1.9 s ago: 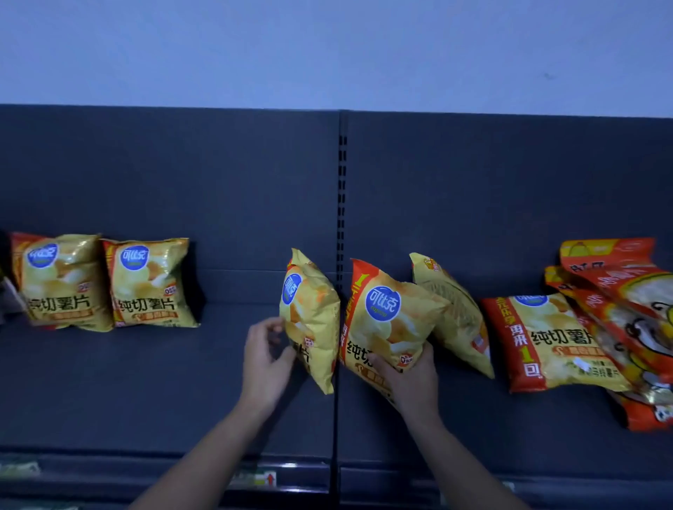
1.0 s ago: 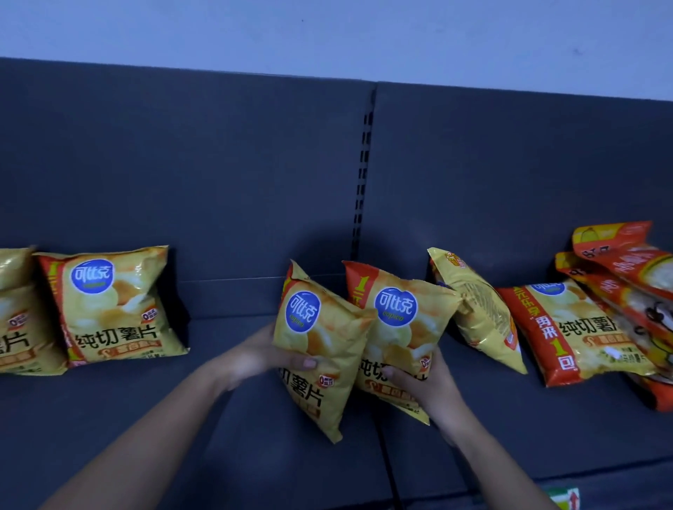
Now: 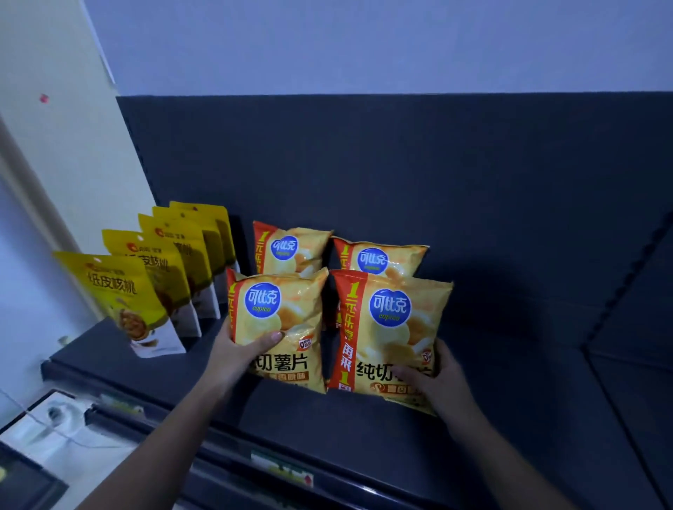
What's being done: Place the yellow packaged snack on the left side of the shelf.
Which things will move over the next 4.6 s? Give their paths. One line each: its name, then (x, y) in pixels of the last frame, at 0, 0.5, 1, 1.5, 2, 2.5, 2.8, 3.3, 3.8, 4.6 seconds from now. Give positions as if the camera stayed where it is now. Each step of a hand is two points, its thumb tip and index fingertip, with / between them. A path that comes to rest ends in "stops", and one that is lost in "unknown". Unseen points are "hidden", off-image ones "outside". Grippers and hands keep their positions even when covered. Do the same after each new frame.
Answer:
yellow potato chip bag: (278, 328) (272, 302) (273, 304) (270, 304) (287, 304) stops
yellow potato chip bag: (388, 334) (360, 316) (362, 318) (366, 319) (375, 292) stops
left hand: (289, 337)/(264, 313) (264, 311)/(256, 280) (278, 308)/(245, 285) (267, 315)/(238, 276) (315, 303)/(266, 254) (582, 439)/(601, 383) outside outside outside outside
right hand: (392, 373)/(407, 341) (360, 347)/(378, 318) (358, 345)/(383, 320) (371, 352)/(395, 320) (425, 372)/(451, 336) outside outside outside outside outside

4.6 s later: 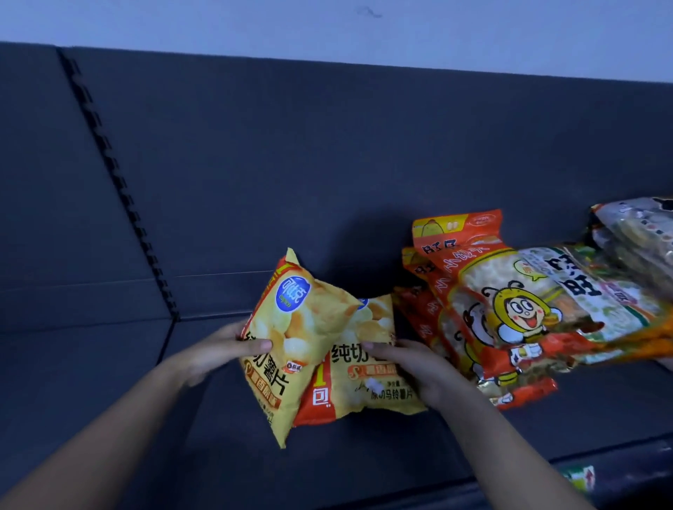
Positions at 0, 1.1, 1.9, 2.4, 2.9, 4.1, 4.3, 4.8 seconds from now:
yellow potato chip bag: (291, 339) outside outside outside outside outside outside outside
yellow potato chip bag: (360, 363) outside outside outside outside outside outside outside
left hand: (273, 352)/(283, 333) outside outside outside outside outside outside outside
right hand: (360, 350)/(362, 347) outside/(26, 383) outside outside outside outside outside outside

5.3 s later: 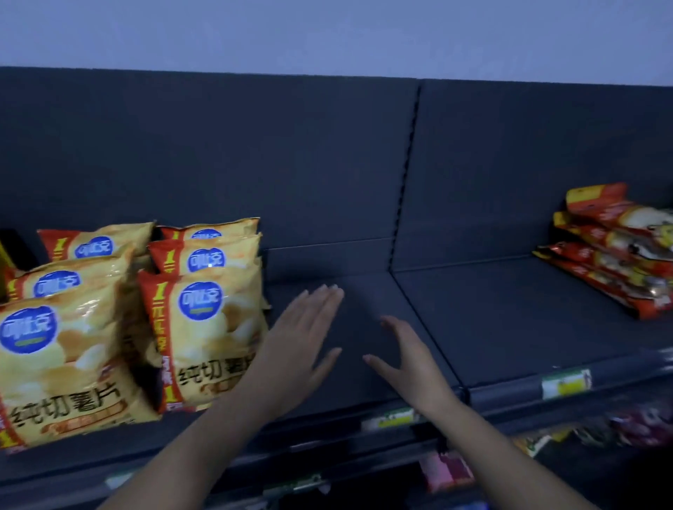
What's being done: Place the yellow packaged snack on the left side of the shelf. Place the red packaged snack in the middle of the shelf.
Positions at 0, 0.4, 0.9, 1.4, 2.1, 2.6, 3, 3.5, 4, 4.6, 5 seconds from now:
red snack bag with bee cartoon: (626, 213) (626, 213) (626, 213) (626, 213) (643, 224) (621, 210) (544, 228) (426, 282) (371, 258) (346, 235) (349, 233)
left hand: (341, 344)/(335, 287) (470, 358)/(466, 330) (548, 309)/(528, 294) (610, 259)/(596, 251) (663, 218)/(633, 218) (630, 216)/(618, 197) (548, 245)/(532, 214) (419, 312)/(406, 293) (368, 322)/(338, 284) (327, 282)/(311, 272) (337, 285)/(312, 270)
right hand: (363, 353)/(378, 312) (527, 357)/(527, 327) (592, 324)/(596, 302) (650, 267)/(659, 252) outside (653, 222)/(647, 212) (580, 250)/(552, 238) (448, 321)/(438, 300) (390, 295)/(384, 278) (366, 264)/(367, 251) (363, 271)/(370, 255)

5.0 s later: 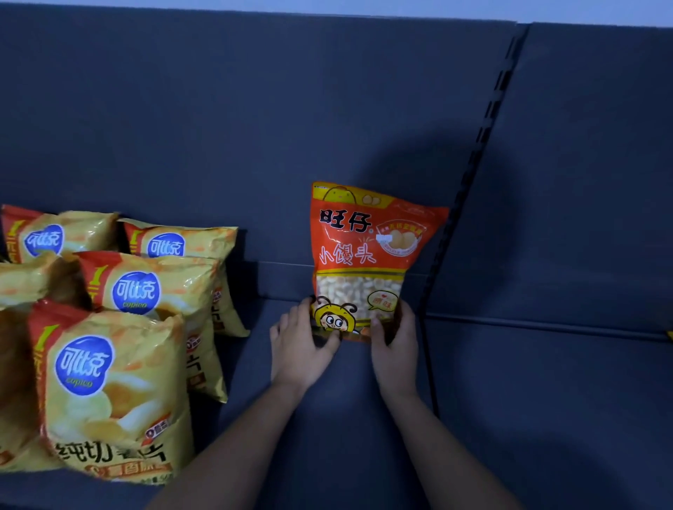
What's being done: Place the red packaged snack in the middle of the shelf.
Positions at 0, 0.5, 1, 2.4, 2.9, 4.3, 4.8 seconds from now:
red snack bag with bee cartoon: (365, 263) (364, 262) (372, 194) stops
red snack bag with cow cartoon: outside outside outside outside outside (370, 303) (353, 284)
left hand: (336, 327)/(312, 296) (336, 327)/(304, 293) (485, 380)/(481, 358) outside outside (335, 342)/(336, 320) (336, 348)/(318, 309)
right hand: (375, 317)/(392, 295) (376, 325)/(400, 302) (503, 396)/(489, 370) outside outside (382, 356)/(409, 309) (371, 350)/(391, 323)

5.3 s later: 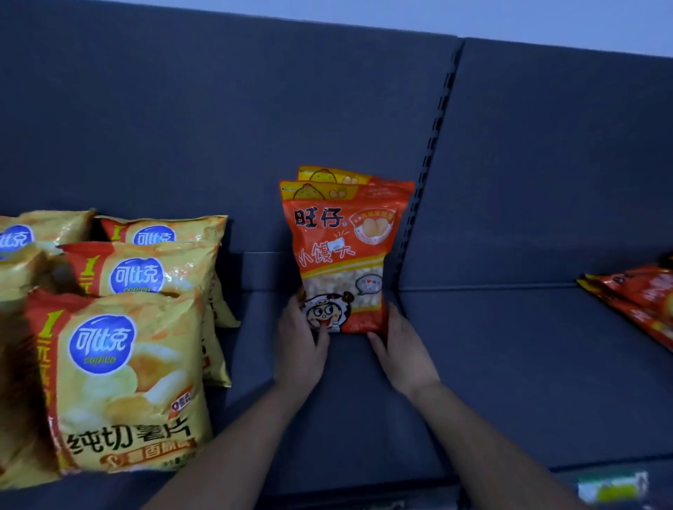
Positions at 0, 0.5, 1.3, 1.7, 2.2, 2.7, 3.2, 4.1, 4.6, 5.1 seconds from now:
red snack bag with cow cartoon: (342, 258) (349, 186) stops
red snack bag with bee cartoon: outside outside outside outside outside outside (617, 339) (359, 331) (333, 286) (334, 282)
left hand: (326, 327)/(302, 297) (395, 360)/(395, 354) outside outside outside outside (640, 389)/(628, 347) (342, 397)/(329, 369) (324, 351)/(294, 356) (314, 339)/(294, 323)
right hand: (367, 328)/(387, 296) (409, 372)/(410, 343) outside outside outside outside outside/(642, 371) (387, 403)/(392, 367) (357, 359)/(356, 333) (357, 359)/(363, 323)

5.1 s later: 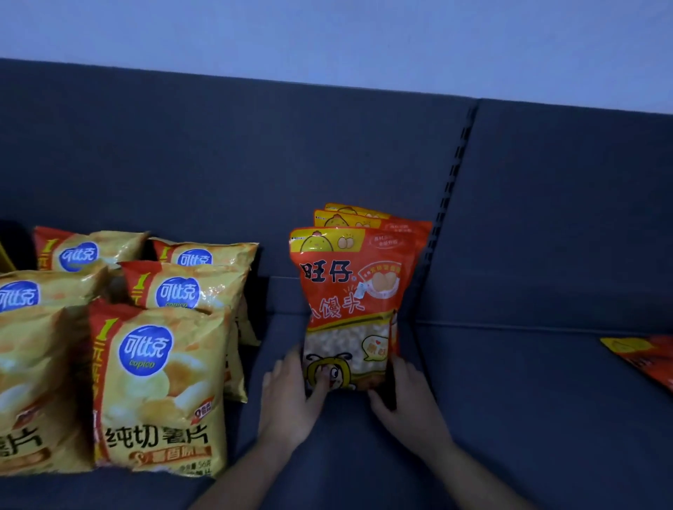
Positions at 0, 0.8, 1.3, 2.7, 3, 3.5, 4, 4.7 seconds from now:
red snack bag with cow cartoon: (647, 355) (647, 355) (647, 355) outside outside (620, 355) (473, 369) (361, 323)
left hand: (327, 364)/(310, 347) (339, 388)/(323, 343) (453, 411)/(457, 372) outside outside outside/(651, 403) outside/(461, 432) (347, 425)/(317, 364)
right hand: (367, 388)/(376, 353) (382, 423)/(404, 373) (497, 431)/(488, 388) outside outside outside (530, 505)/(515, 463) (379, 427)/(376, 389)

